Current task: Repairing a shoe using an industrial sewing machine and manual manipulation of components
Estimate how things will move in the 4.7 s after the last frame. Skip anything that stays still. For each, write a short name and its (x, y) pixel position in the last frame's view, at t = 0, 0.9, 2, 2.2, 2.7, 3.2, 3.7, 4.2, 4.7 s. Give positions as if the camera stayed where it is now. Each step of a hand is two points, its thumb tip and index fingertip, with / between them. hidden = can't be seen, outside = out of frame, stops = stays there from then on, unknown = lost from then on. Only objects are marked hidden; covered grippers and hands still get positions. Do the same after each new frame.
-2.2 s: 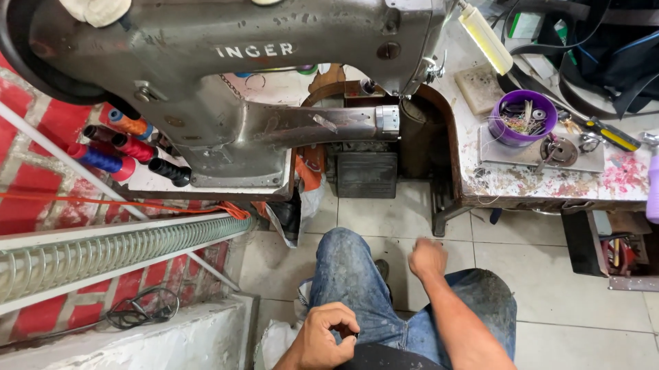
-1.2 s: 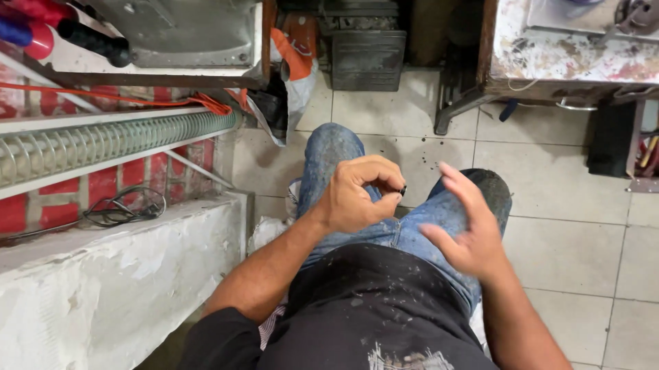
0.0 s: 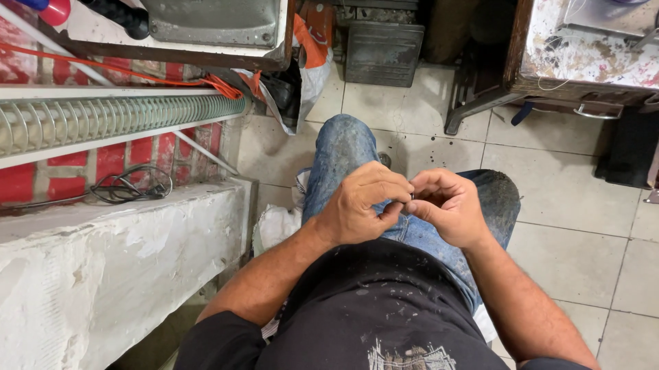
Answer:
small bobbin with black thread: (411, 196) (403, 195) (405, 208) (407, 211) (402, 201) (404, 194) (404, 197) stops
left hand: (402, 198)/(413, 199) (401, 201)/(399, 187) (400, 212)/(403, 201) (403, 214)/(408, 204) (399, 206)/(402, 198) (402, 201)/(403, 193) (402, 201)/(403, 193) (401, 203)/(402, 195) (396, 208)/(399, 200)
right hand: (405, 209)/(412, 184) (405, 201)/(409, 188) (413, 222)/(413, 225) (415, 211)/(414, 212) (415, 218)/(416, 228) (410, 188)/(405, 188) (416, 199)/(412, 205) (406, 219)/(401, 223) (403, 193)/(400, 197)

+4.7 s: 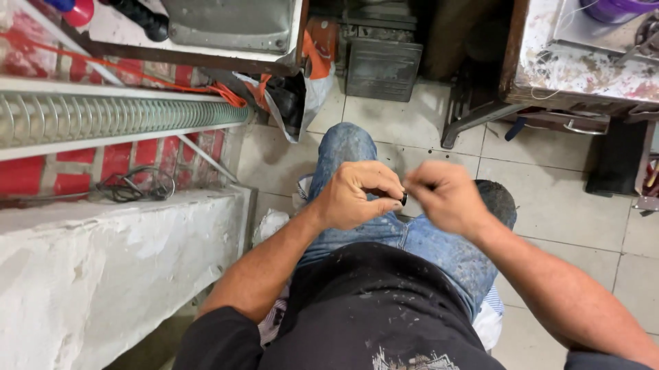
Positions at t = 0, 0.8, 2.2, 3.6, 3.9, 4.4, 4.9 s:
small bobbin with black thread: (404, 198) (399, 205) (412, 209) (405, 201) (404, 203) (402, 202) (408, 201)
right hand: (406, 193)/(403, 196) (412, 197)/(405, 202) (415, 200)/(411, 205) (413, 216)/(410, 218) (410, 210)/(407, 213) (404, 220)/(399, 223) (410, 220)/(405, 223)

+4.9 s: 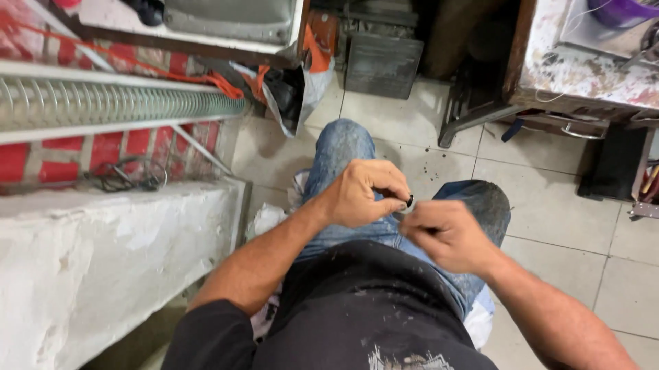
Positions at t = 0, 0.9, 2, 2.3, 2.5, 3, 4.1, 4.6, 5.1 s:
right hand: (410, 220)/(405, 223) (421, 210)/(415, 215) (404, 221)/(400, 228) (409, 212)/(407, 217) (405, 219)/(404, 226) (403, 228)/(397, 229) (405, 194)/(402, 198) (417, 197)/(413, 204) (415, 212)/(412, 218)

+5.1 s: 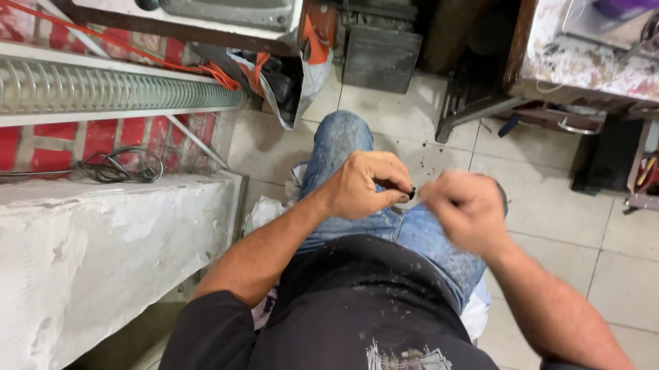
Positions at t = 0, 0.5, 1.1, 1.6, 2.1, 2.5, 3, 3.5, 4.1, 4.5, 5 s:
small bobbin with black thread: (412, 193) (410, 189) (404, 187) (411, 188) (407, 220) (387, 217) (378, 198) (384, 201) (373, 199) stops
left hand: (409, 198)/(411, 192) (409, 194)/(411, 189) (403, 193)/(407, 187) (407, 189)/(411, 183) (400, 223)/(409, 216) (385, 219)/(393, 215) (373, 200)/(380, 198) (380, 202)/(387, 200) (369, 202)/(375, 200) stops
right hand: (417, 203)/(414, 209) (410, 220)/(405, 224) (409, 203)/(404, 210) (413, 205)/(408, 206) (471, 62)/(484, 41) outside (430, 146)/(429, 151) outside (456, 70)/(448, 80) (409, 144)/(415, 146) outside

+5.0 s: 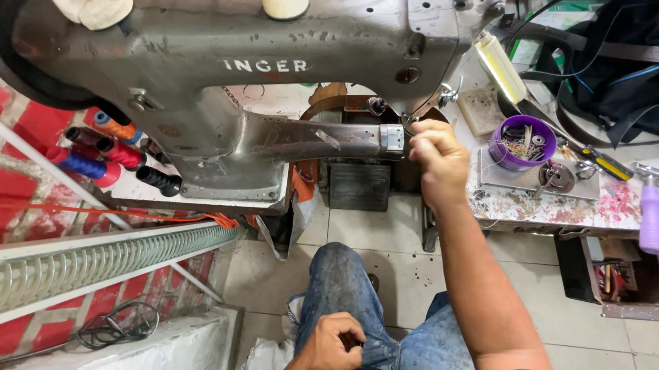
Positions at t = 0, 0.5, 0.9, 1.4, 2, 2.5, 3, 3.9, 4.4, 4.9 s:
small bobbin with black thread: (360, 343) (361, 341) (364, 344) (360, 347) (361, 346) (395, 349) (404, 344) (392, 300) (390, 304) (390, 311)
left hand: (357, 346)/(365, 344) (358, 343)/(364, 340) (361, 347)/(367, 343) (357, 349)/(363, 346) (357, 348)/(364, 344) (389, 351)/(397, 351) (399, 347)/(405, 345) (390, 304)/(390, 296) (389, 306)/(388, 303) (390, 313)/(389, 309)
right hand: (419, 139)/(416, 142) (414, 259)/(414, 262) (399, 194)/(399, 194) (457, 152)/(451, 154) (388, 294)/(394, 270) unknown

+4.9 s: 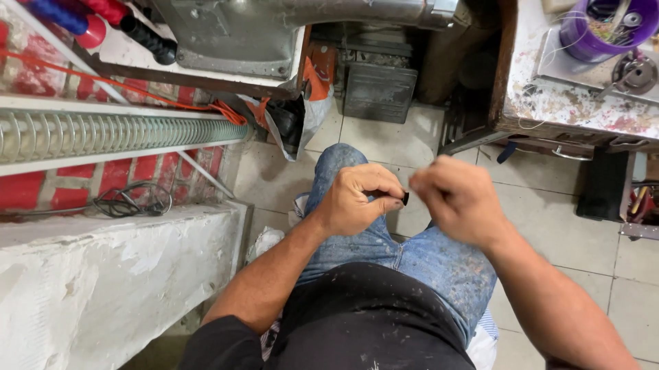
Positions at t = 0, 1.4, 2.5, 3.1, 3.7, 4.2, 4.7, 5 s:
right hand: (418, 183)/(412, 189) (417, 182)/(414, 190) (406, 186)/(403, 190) (396, 230)/(391, 231) (400, 229)/(394, 235) (402, 226)/(394, 230) (396, 232)/(394, 238) (388, 235)/(391, 242)

